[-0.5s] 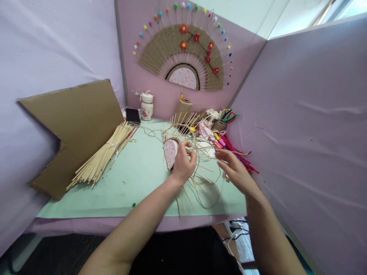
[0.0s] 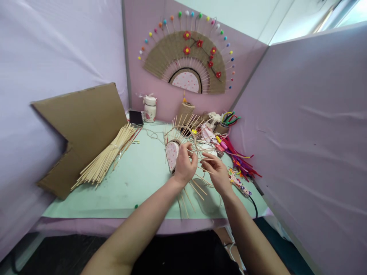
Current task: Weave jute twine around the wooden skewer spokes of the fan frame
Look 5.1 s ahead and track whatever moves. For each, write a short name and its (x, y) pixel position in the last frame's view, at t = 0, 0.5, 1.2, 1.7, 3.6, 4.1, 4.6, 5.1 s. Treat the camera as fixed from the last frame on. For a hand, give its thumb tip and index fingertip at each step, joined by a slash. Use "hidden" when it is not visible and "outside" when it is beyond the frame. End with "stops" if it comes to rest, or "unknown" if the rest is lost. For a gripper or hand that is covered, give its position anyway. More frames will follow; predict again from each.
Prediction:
floral hot glue gun: (237, 181) (237, 181) (237, 181) (237, 181) (237, 177) (248, 167) (220, 160) (215, 160)
length of jute twine: (201, 164) (198, 163) (193, 165) (200, 176) hidden (214, 181) (192, 180) (227, 181)
right hand: (203, 161)/(203, 154) (199, 163)/(195, 161) (194, 166)/(192, 162) (206, 171)/(205, 164) (234, 182)/(239, 176) (243, 174)/(237, 172) (211, 162)/(202, 167) (207, 160)/(196, 167)

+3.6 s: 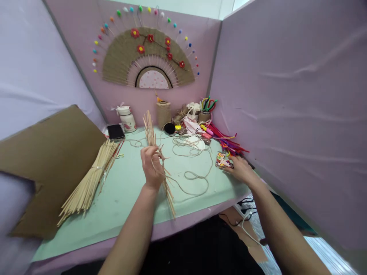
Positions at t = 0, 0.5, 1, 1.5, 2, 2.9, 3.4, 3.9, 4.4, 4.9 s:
wooden skewer fan frame: hidden (158, 157) (160, 160) (160, 163) (158, 164) stops
floral hot glue gun: (225, 161) (226, 151) (186, 156) (183, 157) (176, 158) (171, 158) (172, 159) (192, 158) (222, 170) (229, 169)
length of jute twine: hidden (195, 175) (174, 181) (210, 170) (202, 170) (198, 169) (198, 170) (181, 183) (194, 173) (194, 184)
right hand: (225, 166)/(229, 159) (224, 158)/(221, 157) (185, 158)/(181, 165) (181, 158)/(175, 166) (174, 158)/(168, 167) (171, 159)/(166, 170) (169, 164)/(167, 174) (188, 164)/(187, 165) (225, 173)/(227, 164) (165, 149)/(152, 150)

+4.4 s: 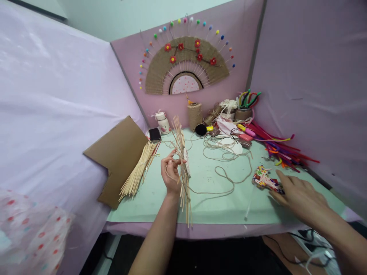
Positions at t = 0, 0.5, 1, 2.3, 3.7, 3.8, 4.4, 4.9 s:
floral hot glue gun: (265, 180) (271, 182) (271, 182) (267, 182) (219, 183) (214, 183) stops
length of jute twine: (224, 179) (222, 191) (218, 196) (214, 183) (212, 167) stops
left hand: (171, 160)/(173, 162) (173, 162)/(177, 164) (176, 162)/(181, 163) (187, 166)/(187, 163) (193, 166)/(195, 165) stops
right hand: (271, 185)/(274, 173) (192, 151)/(179, 151) (190, 154)/(179, 154) (269, 189)/(272, 179) unknown

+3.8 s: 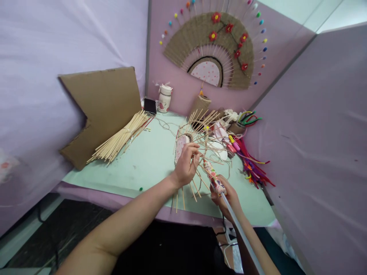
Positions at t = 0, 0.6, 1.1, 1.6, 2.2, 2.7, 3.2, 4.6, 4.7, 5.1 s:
floral hot glue gun: (213, 177) (212, 177) (212, 178) (212, 178) (244, 181) (243, 190) stops
length of jute twine: (217, 162) (217, 162) (216, 164) (217, 164) (212, 176) (210, 176) (216, 185) (211, 175) (211, 174) (204, 165)
right hand: (210, 191)/(209, 184) (210, 187)/(208, 181) (209, 188)/(209, 184) (210, 188)/(210, 185) (239, 187)/(242, 180) (220, 195)/(213, 185) (220, 206)/(210, 203) (202, 187)/(193, 186) (204, 191)/(193, 184) (205, 173)/(208, 164)

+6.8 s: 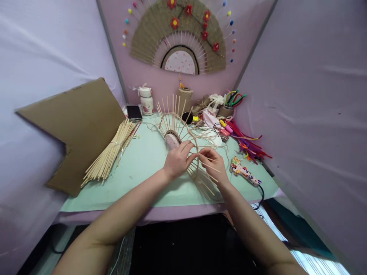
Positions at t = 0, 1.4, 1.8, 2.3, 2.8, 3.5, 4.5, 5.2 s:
wooden skewer fan frame: (181, 144) (181, 140) (184, 140) (176, 139) (175, 141) stops
length of jute twine: (198, 153) (205, 151) (212, 157) (209, 159) (208, 164) (211, 165) (207, 165) (205, 166)
left hand: (198, 154)/(195, 146) (201, 145)/(203, 147) (205, 155)/(204, 145) (192, 147)/(191, 137) (192, 152)/(188, 140) (192, 153)/(189, 140) stops
right hand: (197, 154)/(201, 155) (209, 154)/(210, 155) (217, 167)/(216, 165) (223, 160)/(222, 158) (216, 180)/(212, 183) (232, 188)/(225, 196) (218, 184)/(226, 198) (211, 176)/(216, 187)

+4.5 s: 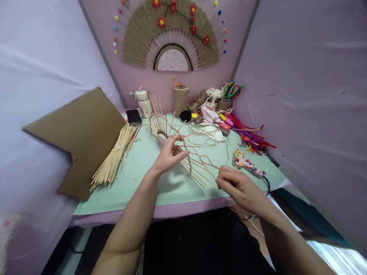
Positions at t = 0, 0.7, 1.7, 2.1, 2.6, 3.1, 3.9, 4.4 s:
wooden skewer fan frame: (170, 141) (171, 141) (164, 153) (158, 153) (157, 152) (154, 155) stops
floral hot glue gun: (245, 163) (245, 163) (245, 163) (244, 161) (243, 162) (234, 153) (172, 173) (174, 174)
left hand: (189, 151)/(185, 139) (191, 152)/(185, 140) (164, 158)/(167, 147) (143, 148)/(150, 149) (154, 165)/(152, 154) (153, 169)/(151, 158) (155, 172)/(152, 159) (155, 175)/(156, 167)
right hand: (217, 179)/(226, 192) (211, 172)/(217, 181) (195, 180)/(191, 173) (246, 156)/(249, 154) (240, 167)/(247, 160) (226, 160)/(220, 163) (171, 179)/(180, 190) (172, 180)/(179, 191)

